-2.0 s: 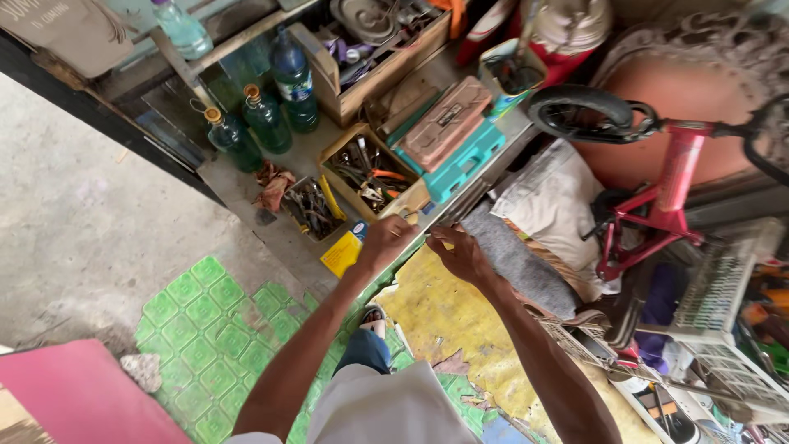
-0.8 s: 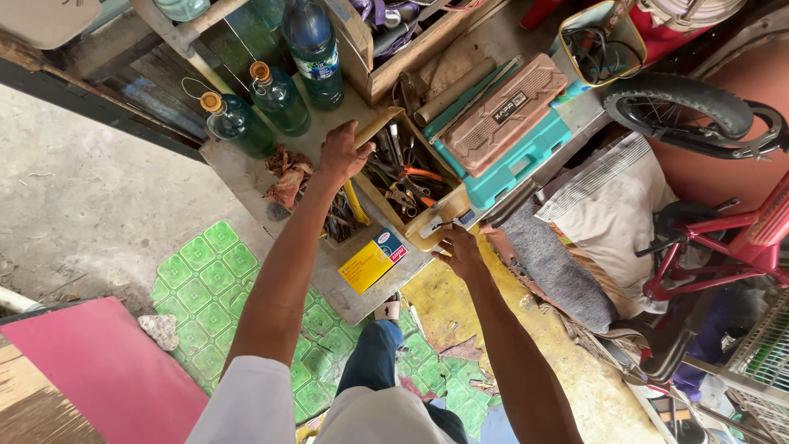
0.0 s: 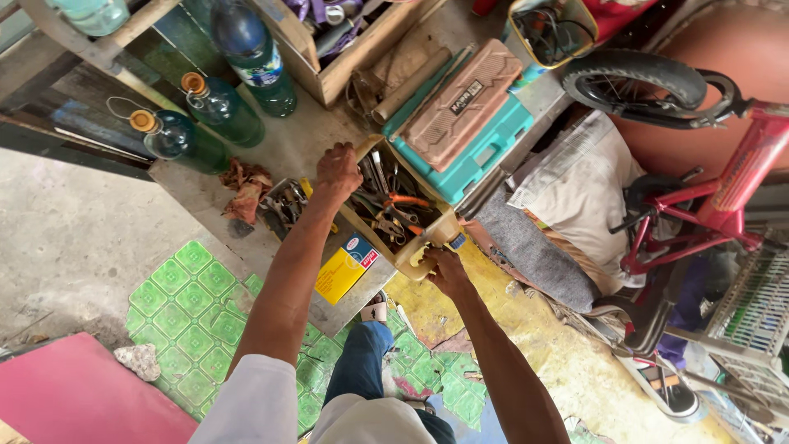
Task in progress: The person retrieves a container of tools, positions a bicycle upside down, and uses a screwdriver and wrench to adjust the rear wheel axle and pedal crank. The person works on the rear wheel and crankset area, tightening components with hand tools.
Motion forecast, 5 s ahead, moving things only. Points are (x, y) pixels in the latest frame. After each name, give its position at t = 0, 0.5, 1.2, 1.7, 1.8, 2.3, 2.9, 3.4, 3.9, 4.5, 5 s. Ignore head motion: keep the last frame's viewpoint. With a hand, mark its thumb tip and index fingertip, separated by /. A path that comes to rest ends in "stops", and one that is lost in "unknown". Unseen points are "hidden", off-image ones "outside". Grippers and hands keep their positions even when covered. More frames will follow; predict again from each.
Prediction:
cut-open plastic jug of tools: (397, 206) (437, 261) outside outside outside outside (561, 422) (558, 409) (570, 414) stops
left hand: (359, 170)/(350, 146) (426, 231)/(424, 222) outside outside outside outside (566, 421)/(563, 414) (563, 412)/(560, 404) (582, 432)/(579, 416) outside outside
right hand: (423, 243)/(423, 240) (482, 308)/(482, 300) outside outside outside outside outside (584, 439)/(585, 434) outside outside outside

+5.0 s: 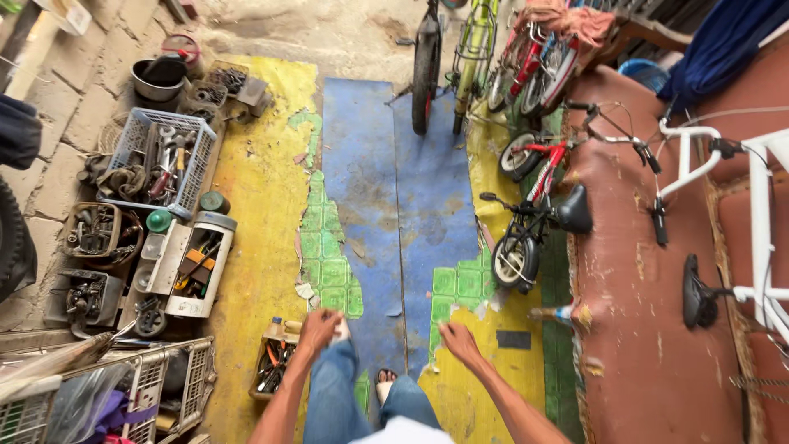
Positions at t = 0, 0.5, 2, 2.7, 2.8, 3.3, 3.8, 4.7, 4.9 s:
black bicycle with yellow seat and red rims: (427, 62) (427, 62) (427, 62) (427, 62) outside outside outside outside outside
left hand: (342, 313)/(338, 318) (318, 225)/(315, 229) outside outside outside outside outside outside outside
right hand: (434, 319)/(440, 332) (378, 231)/(380, 227) outside/(401, 11) outside outside outside outside outside outside/(383, 3)

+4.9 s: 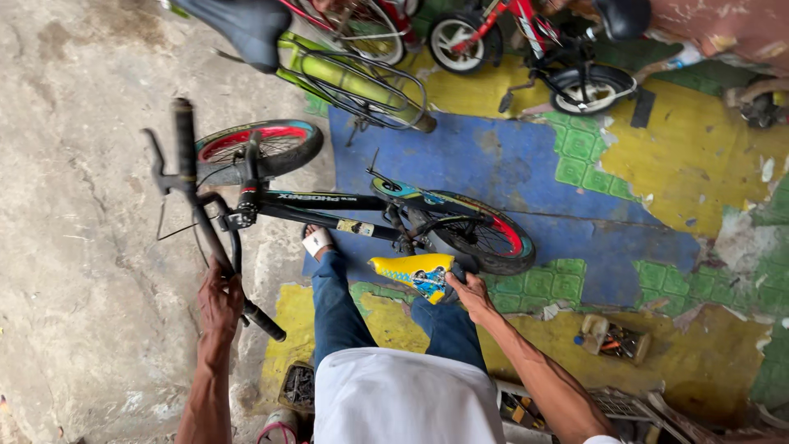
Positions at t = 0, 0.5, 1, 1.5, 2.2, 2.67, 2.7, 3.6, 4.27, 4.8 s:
black bicycle with yellow seat and red rims: (357, 210) (399, 229) (463, 233) (481, 233) (477, 232) (456, 237) (457, 237) (462, 252) (479, 282) (507, 287)
left hand: (242, 258)/(220, 230) (320, 280)/(311, 247) (447, 296)/(444, 262) (515, 280)/(503, 259) (520, 267)/(518, 257) (520, 163)/(505, 156) (510, 158)/(493, 152) (450, 179)/(434, 173) (435, 233)/(418, 229) (449, 266)/(428, 258)
right hand: (434, 261)/(435, 262) (509, 287)/(515, 297) (605, 275)/(612, 274) (651, 259)/(646, 270) (629, 202)/(622, 209) (598, 198)/(595, 206) (598, 198)/(594, 206) (586, 204)/(584, 205) (612, 217)/(605, 229) (646, 220)/(629, 238)

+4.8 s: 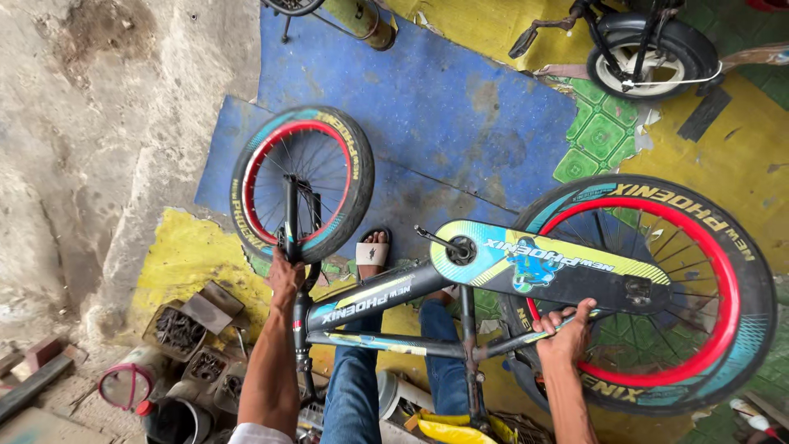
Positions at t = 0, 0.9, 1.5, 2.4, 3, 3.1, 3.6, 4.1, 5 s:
black bicycle with yellow seat and red rims: (419, 284) (426, 273) (426, 280) (427, 295) (468, 241) (474, 231) (473, 190) (446, 202) (462, 210)
left hand: (308, 252)/(282, 232) (339, 184)/(308, 181) (318, 190)/(304, 192) (269, 200)/(255, 211) (291, 169)/(280, 176) (301, 156)/(274, 152) (333, 127)/(311, 94) (309, 183)/(291, 165) (364, 190)/(349, 179)
right hand: (609, 281)/(572, 300) (590, 283)/(558, 299) (627, 298)/(579, 310) (664, 339)/(608, 297) (630, 285)/(621, 258) (631, 277)/(624, 248) (612, 244)/(605, 212) (576, 227)/(560, 204) (603, 274)/(584, 264)

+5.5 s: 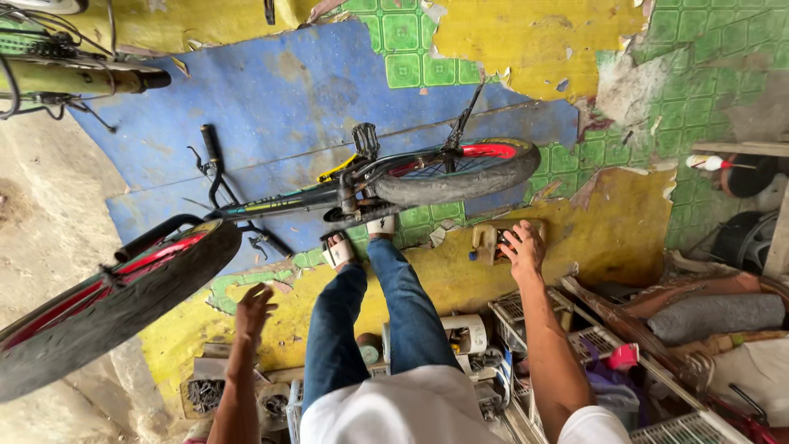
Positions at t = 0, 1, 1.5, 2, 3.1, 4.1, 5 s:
black bicycle with yellow seat and red rims: (320, 197) (320, 197) (320, 197) (320, 197) (320, 197) (320, 197) (419, 158)
left hand: (285, 264)/(275, 255) (448, 181)/(423, 178) (511, 157)/(478, 157) (516, 152)/(463, 156) (669, 200)/(638, 193) outside (550, 135)/(510, 166)
right hand: (529, 209)/(523, 206) (508, 103)/(502, 74) (506, 107)/(483, 72) (512, 91)/(494, 86) (675, 123)/(662, 128) outside (534, 129)/(523, 129)

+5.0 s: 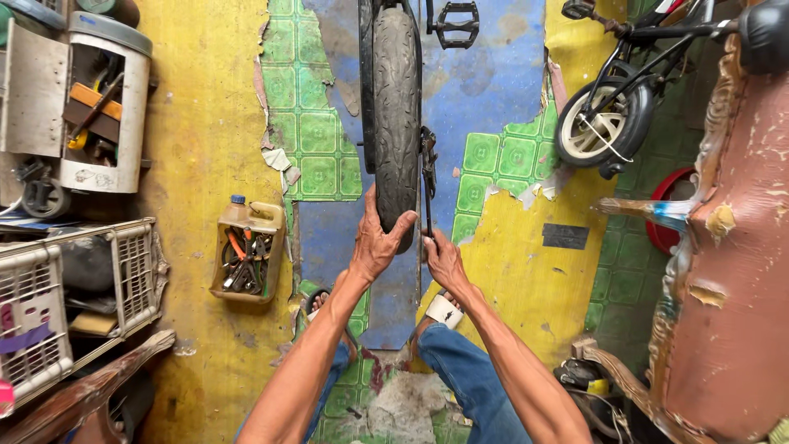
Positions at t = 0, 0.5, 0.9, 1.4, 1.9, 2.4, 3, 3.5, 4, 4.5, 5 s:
cut-open plastic jug of tools: (247, 253) (247, 253) (247, 253) (247, 253) (247, 253) (247, 253) (260, 253) (244, 207) stops
black bicycle with yellow seat and red rims: (397, 92) (405, 100) (400, 141) stops
orange-handled pliers: (239, 247) (239, 247) (239, 247) (246, 245) (251, 244) (275, 255) (315, 245) (304, 255) stops
left hand: (423, 205)/(383, 162) (422, 218)/(387, 173) (325, 170)/(328, 155) (250, 216)/(234, 213) (259, 254)/(250, 243) (271, 271)/(276, 258) (250, 209)/(252, 205) (223, 167)/(230, 166) (245, 212)/(239, 202) (241, 208)/(237, 200) (228, 210)/(225, 209)
right hand: (415, 222)/(415, 214) (518, 134)/(527, 127) unknown

